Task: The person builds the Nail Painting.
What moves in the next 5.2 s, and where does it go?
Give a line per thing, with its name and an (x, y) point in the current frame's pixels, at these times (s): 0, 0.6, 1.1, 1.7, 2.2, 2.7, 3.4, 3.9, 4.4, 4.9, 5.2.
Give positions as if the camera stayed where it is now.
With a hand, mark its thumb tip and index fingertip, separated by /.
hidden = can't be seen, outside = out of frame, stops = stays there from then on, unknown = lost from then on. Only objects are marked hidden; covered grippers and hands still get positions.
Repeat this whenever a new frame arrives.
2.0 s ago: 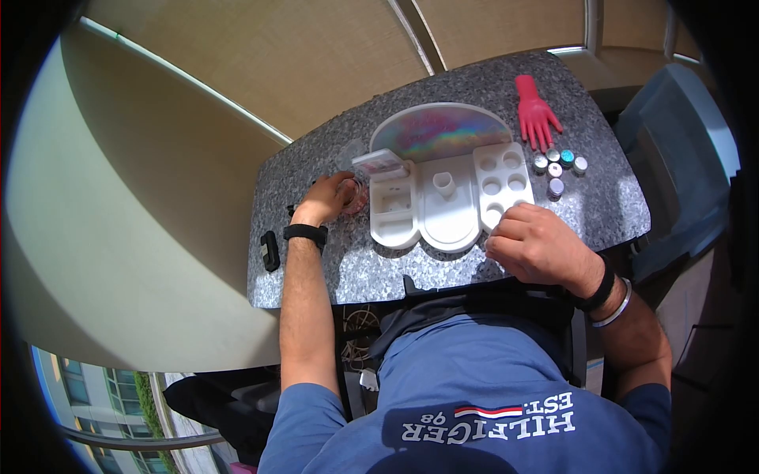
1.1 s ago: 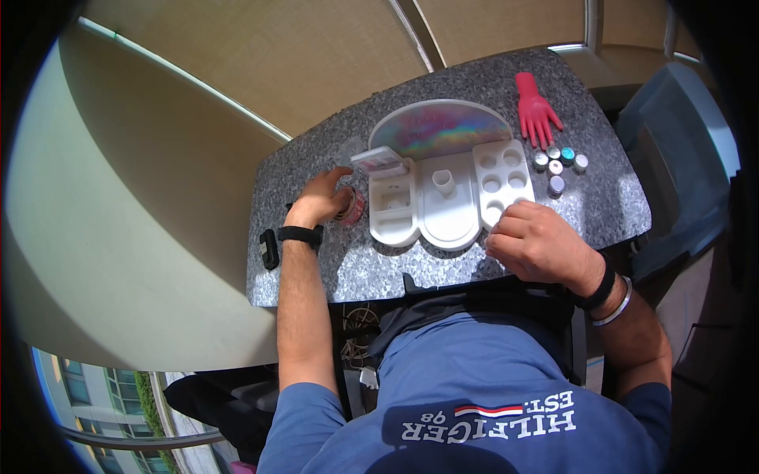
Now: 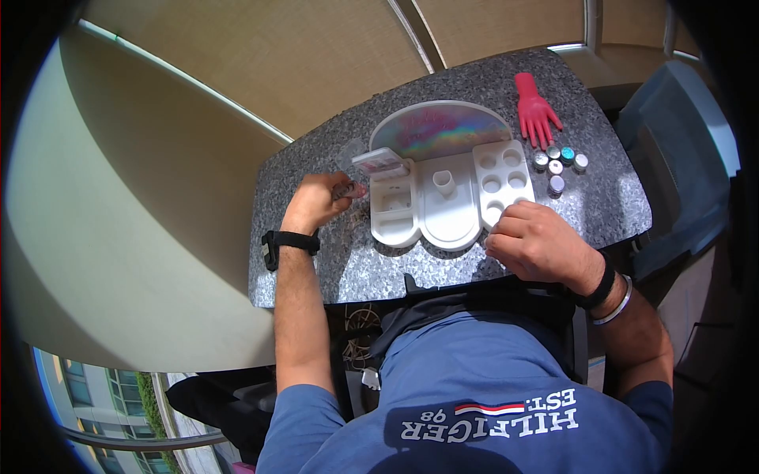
round clear case of pink nail decorations: (351, 191) (398, 195) stops
left hand: (349, 203)/(347, 183) (384, 199)/(390, 187) (390, 218)/(400, 181) (400, 218)/(396, 186) (399, 215)/(399, 187) (342, 205)/(346, 188) (348, 209)/(353, 198) (367, 189)/(369, 181) (373, 177)/(373, 170) (359, 182)/(357, 177) (310, 193)/(306, 190)

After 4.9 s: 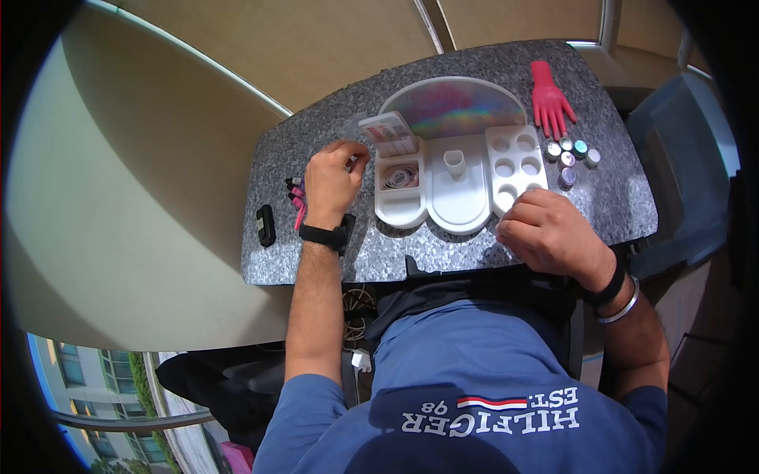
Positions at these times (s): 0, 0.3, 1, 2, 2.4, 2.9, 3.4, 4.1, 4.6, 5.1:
translucent plastic lid: (355, 126) (355, 126) (355, 126) (355, 126) (355, 126) (355, 126) (355, 126) (350, 141) (394, 177) (393, 177)
pink nail tool: (299, 219) (299, 217) (300, 213) (374, 154) (372, 153) (376, 150) stops
left hand: (364, 157)/(362, 152) (310, 166)/(307, 163) (299, 216)/(292, 212) (361, 156)/(367, 147) (360, 153)/(362, 145) (360, 149)/(356, 140) (333, 146)/(326, 135) (355, 159)/(338, 148) (390, 201)/(384, 161) (390, 195)/(391, 172)
right hand: (506, 241)/(512, 234) (506, 241)/(512, 234) (506, 241)/(512, 234) (505, 239)/(508, 232) (505, 241)/(511, 234) (502, 240)/(510, 235) (503, 255)/(499, 247) (510, 254)/(504, 243) stops

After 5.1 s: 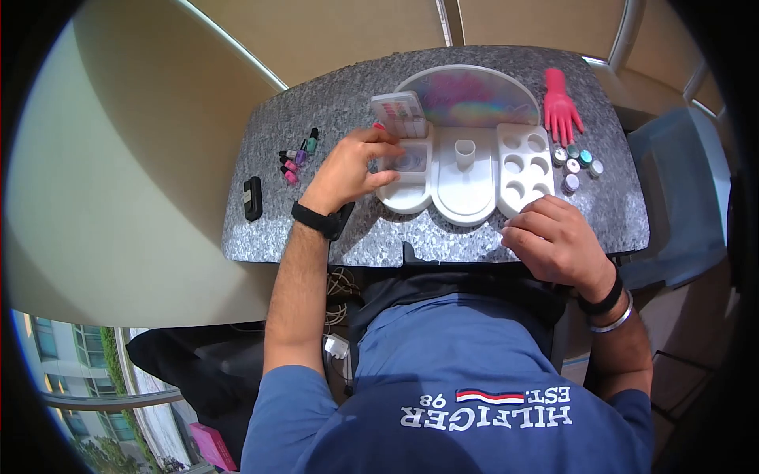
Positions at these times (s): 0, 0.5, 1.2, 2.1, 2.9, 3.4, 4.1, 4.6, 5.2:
pink nail polish bottle: (288, 175) (288, 175) (287, 174) (376, 180) (380, 200) stops
pink nail polish bottle: (289, 165) (289, 165) (289, 165) (289, 165) (289, 168) (290, 170) (297, 166) (387, 197) (399, 211)
left hand: (395, 178)/(399, 154) (384, 181)/(377, 156) (299, 182)/(285, 165) (377, 187)/(377, 177) (313, 162)/(316, 141) (300, 182)/(283, 166) (304, 172)/(294, 161) (390, 208)/(394, 179) (389, 204)/(378, 175)
right hand: (515, 245)/(513, 236) (502, 242)/(501, 236) (494, 240)/(493, 234) (500, 239)/(501, 234) (499, 242)/(501, 236) (500, 248)/(501, 243) (506, 254)/(507, 248) (511, 257)/(513, 252) (513, 261)/(515, 256)

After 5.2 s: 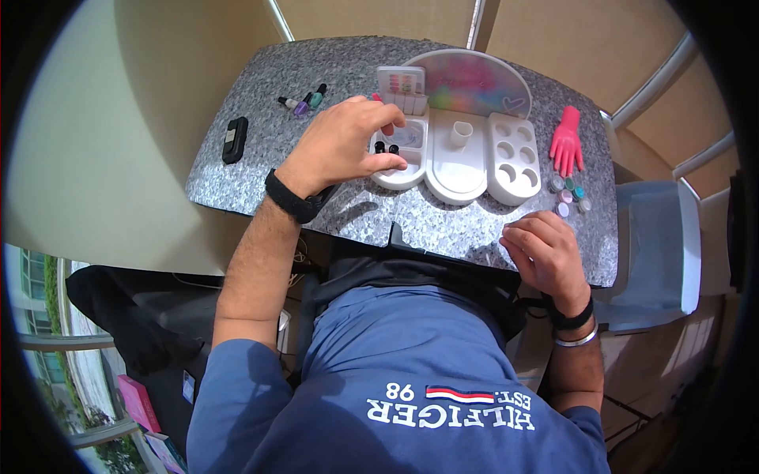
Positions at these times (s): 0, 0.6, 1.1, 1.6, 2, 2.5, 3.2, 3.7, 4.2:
purple nail polish bottle: (302, 105) (302, 105) (308, 126) (327, 144) (365, 158) (421, 182) (426, 183) (428, 189) hidden
left hand: (397, 157)/(395, 126) (304, 122)/(298, 107) (316, 132)/(310, 121) (334, 154)/(331, 134) (414, 185)/(434, 177) (413, 190)/(432, 171) (412, 183)/(419, 165) (427, 190)/(432, 181) (424, 190)/(432, 180)
right hand: (506, 242)/(511, 237) (508, 253)/(515, 248) (513, 261)/(520, 255) (516, 266)/(523, 260) (520, 270)/(526, 264) (523, 272)/(528, 267) stops

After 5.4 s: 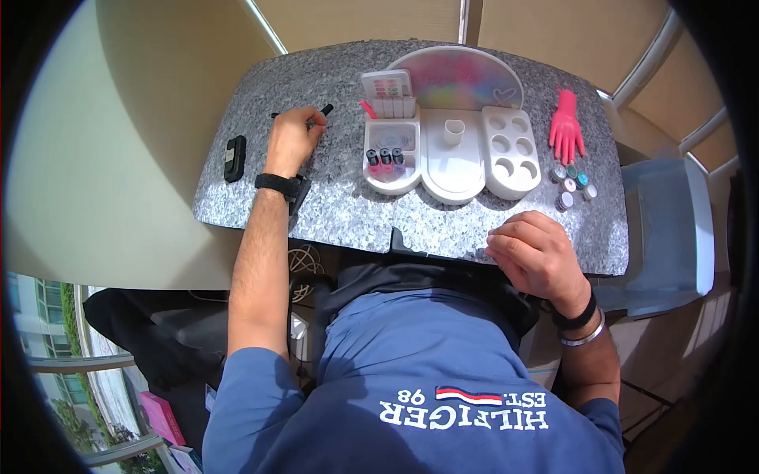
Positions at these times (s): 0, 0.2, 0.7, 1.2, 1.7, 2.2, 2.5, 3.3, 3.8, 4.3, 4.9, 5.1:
green nail polish bottle: (320, 115) (341, 76) (420, 139) (410, 164) (406, 152) stops
silver-white nail polish bottle: (276, 115) (276, 115) (276, 115) (276, 115) (283, 114) (289, 112) (298, 135) (334, 116) (381, 160) (387, 155) stops
left hand: (321, 126)/(319, 121) (336, 109)/(334, 105) (396, 168)/(393, 161) (325, 101)/(316, 80) (271, 91)/(270, 82) (279, 124)/(281, 105) (286, 132)/(286, 126) (348, 128)/(336, 118) (401, 169)/(380, 151) (397, 166)/(380, 157) (381, 168)/(372, 171) (372, 161)/(363, 166)
right hand: (494, 251)/(497, 244) (477, 246)/(477, 233) (423, 142)/(426, 128) (415, 171)/(413, 156) (416, 168)/(407, 137) (524, 222)/(529, 184) (529, 222)/(531, 199) (528, 222)/(532, 214) (526, 220)/(534, 216) (542, 201)/(547, 180) (545, 121)/(578, 98) (547, 116)/(573, 93)

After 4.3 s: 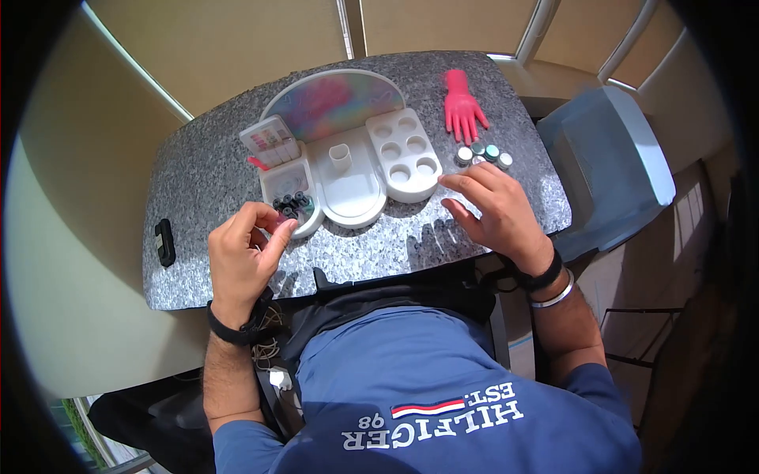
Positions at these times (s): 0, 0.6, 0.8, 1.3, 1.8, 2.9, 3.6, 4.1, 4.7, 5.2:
pink mannequin hand: (461, 105) (455, 105) (456, 101) (320, 148) (319, 157) (312, 169) (311, 170) (310, 171) (298, 171) (292, 176)
left hand: (292, 223)/(273, 220) (276, 231)/(270, 236) (266, 227)/(261, 234) (263, 230)/(257, 238) (265, 230)/(258, 237) (278, 239)/(269, 243) (289, 253)/(277, 257) (296, 258)/(283, 262) (287, 246)/(278, 250) (271, 237)/(265, 244)
right hand: (448, 203)/(445, 181) (441, 113)/(470, 76) (442, 107)/(464, 73) (316, 168)/(330, 105) (315, 172)/(329, 126) (313, 185)/(334, 148) (316, 189)/(343, 155) (320, 189)/(338, 148) (307, 194)/(327, 135) (446, 154)/(457, 108)

